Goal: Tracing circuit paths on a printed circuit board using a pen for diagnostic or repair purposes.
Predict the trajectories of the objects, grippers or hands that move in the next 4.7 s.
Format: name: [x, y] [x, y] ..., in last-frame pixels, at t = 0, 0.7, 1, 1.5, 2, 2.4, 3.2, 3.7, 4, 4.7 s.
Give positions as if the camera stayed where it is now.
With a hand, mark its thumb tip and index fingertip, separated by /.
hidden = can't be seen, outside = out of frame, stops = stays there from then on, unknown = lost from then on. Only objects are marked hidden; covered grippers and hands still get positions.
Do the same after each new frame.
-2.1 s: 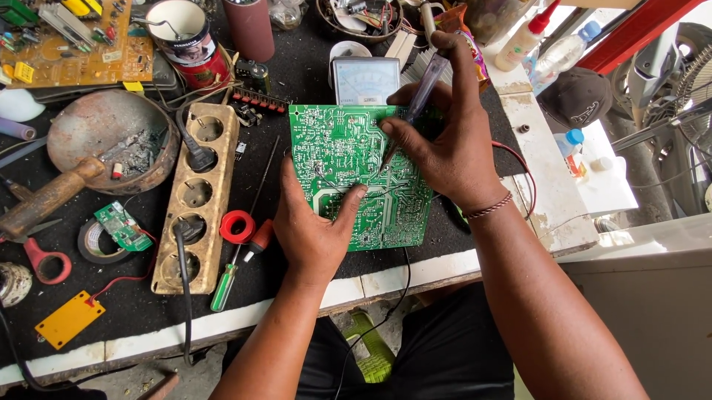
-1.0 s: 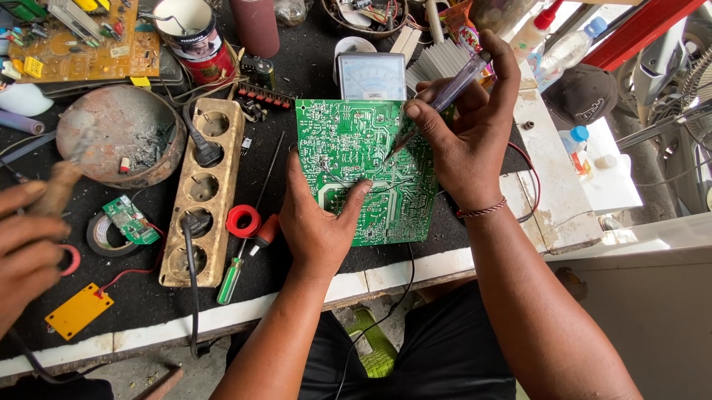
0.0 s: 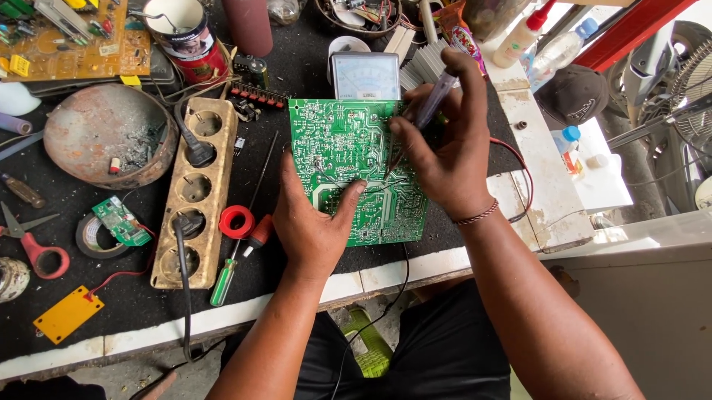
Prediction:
translucent purple tester pen: [424, 117] [436, 105] [432, 106] [426, 115] [432, 106] [431, 108] [429, 107] [428, 108] [431, 107] [494, 108]
right hand: [393, 121]/[445, 56] [409, 102]/[484, 42] [403, 104]/[480, 42] [395, 115]/[455, 55] [403, 106]/[476, 43] [401, 108]/[470, 48] [398, 105]/[465, 44] [396, 107]/[465, 41] [396, 109]/[464, 43] [466, 95]/[570, 44]

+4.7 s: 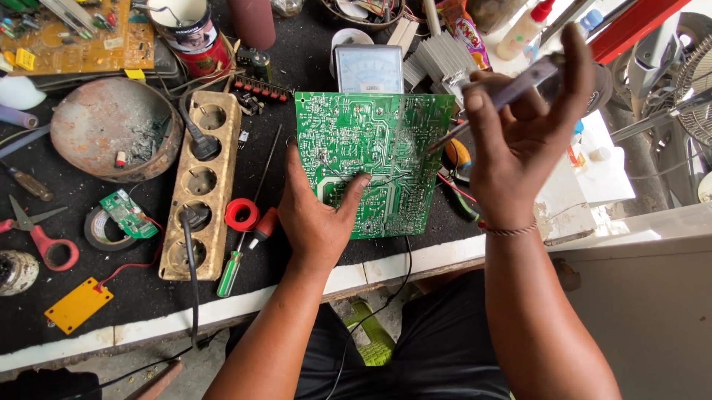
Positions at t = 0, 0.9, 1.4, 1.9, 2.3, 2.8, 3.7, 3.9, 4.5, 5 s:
translucent purple tester pen: [497, 101] [507, 269] [506, 276] [510, 275] [503, 267] [493, 238] [442, 226] [441, 221] [446, 207] [491, 192]
left hand: [366, 179]/[292, 146] [365, 177]/[297, 141] [366, 177]/[297, 142] [366, 177]/[296, 141] [366, 176]/[295, 142] [366, 176]/[294, 141] [368, 176]/[321, 136] [368, 181]/[350, 155] [368, 182]/[372, 177] [366, 185]/[356, 189]
right hand: [469, 88]/[573, 36] [529, 231]/[521, 227] [529, 236]/[525, 234] [534, 233]/[531, 240] [518, 216]/[492, 235] [538, 211]/[473, 200] [416, 223]/[419, 205] [415, 217]/[416, 200] [430, 199]/[422, 190] [491, 181]/[462, 187]

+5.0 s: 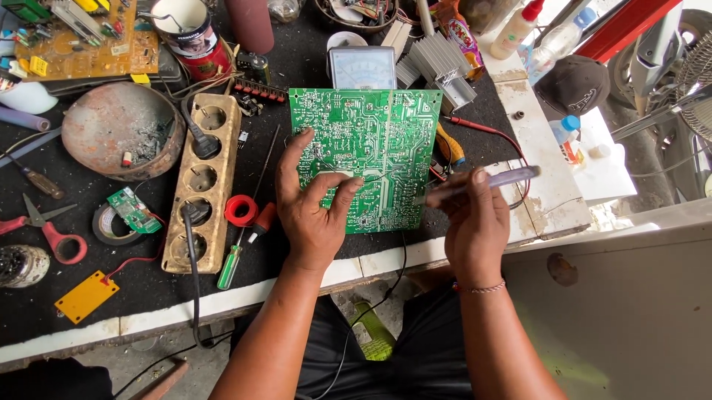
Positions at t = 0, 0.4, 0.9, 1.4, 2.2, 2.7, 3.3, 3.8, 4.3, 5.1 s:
translucent purple tester pen: [481, 184] [444, 190] [443, 190] [444, 189] [446, 192] [487, 200] [490, 107] [459, 99] [452, 99] [446, 99]
left hand: [358, 178]/[349, 182] [354, 177]/[344, 184] [370, 199]/[357, 198] [359, 294]/[379, 269] [363, 173]/[293, 137] [361, 174]/[292, 141] [362, 174]/[296, 140] stops
right hand: [480, 173]/[452, 180] [411, 196]/[428, 180] [411, 191]/[425, 185] [411, 191]/[425, 187] [412, 192]/[427, 186] [526, 173]/[468, 179] [440, 115]/[450, 112] [418, 115]/[427, 117] [410, 118]/[420, 118] [406, 118]/[416, 117]

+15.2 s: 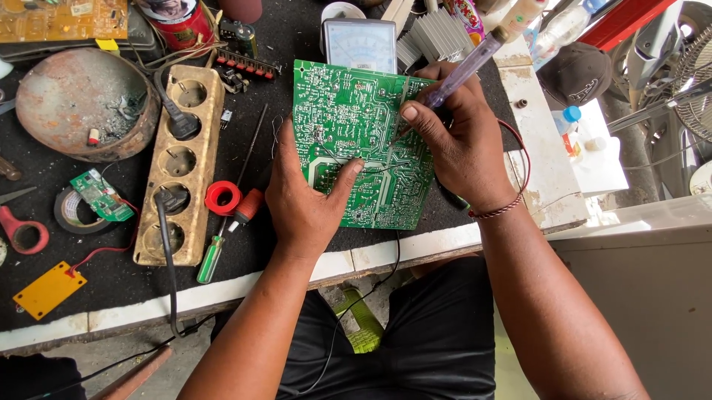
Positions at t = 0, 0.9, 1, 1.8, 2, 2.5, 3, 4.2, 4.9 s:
right hand: [408, 108]/[415, 110] [410, 108]/[416, 110] [410, 106]/[414, 110] [412, 105]/[418, 103] [409, 106]/[414, 112] [403, 115]/[410, 119] [404, 116]/[409, 118] [415, 109]/[419, 111] [422, 105]/[429, 108]

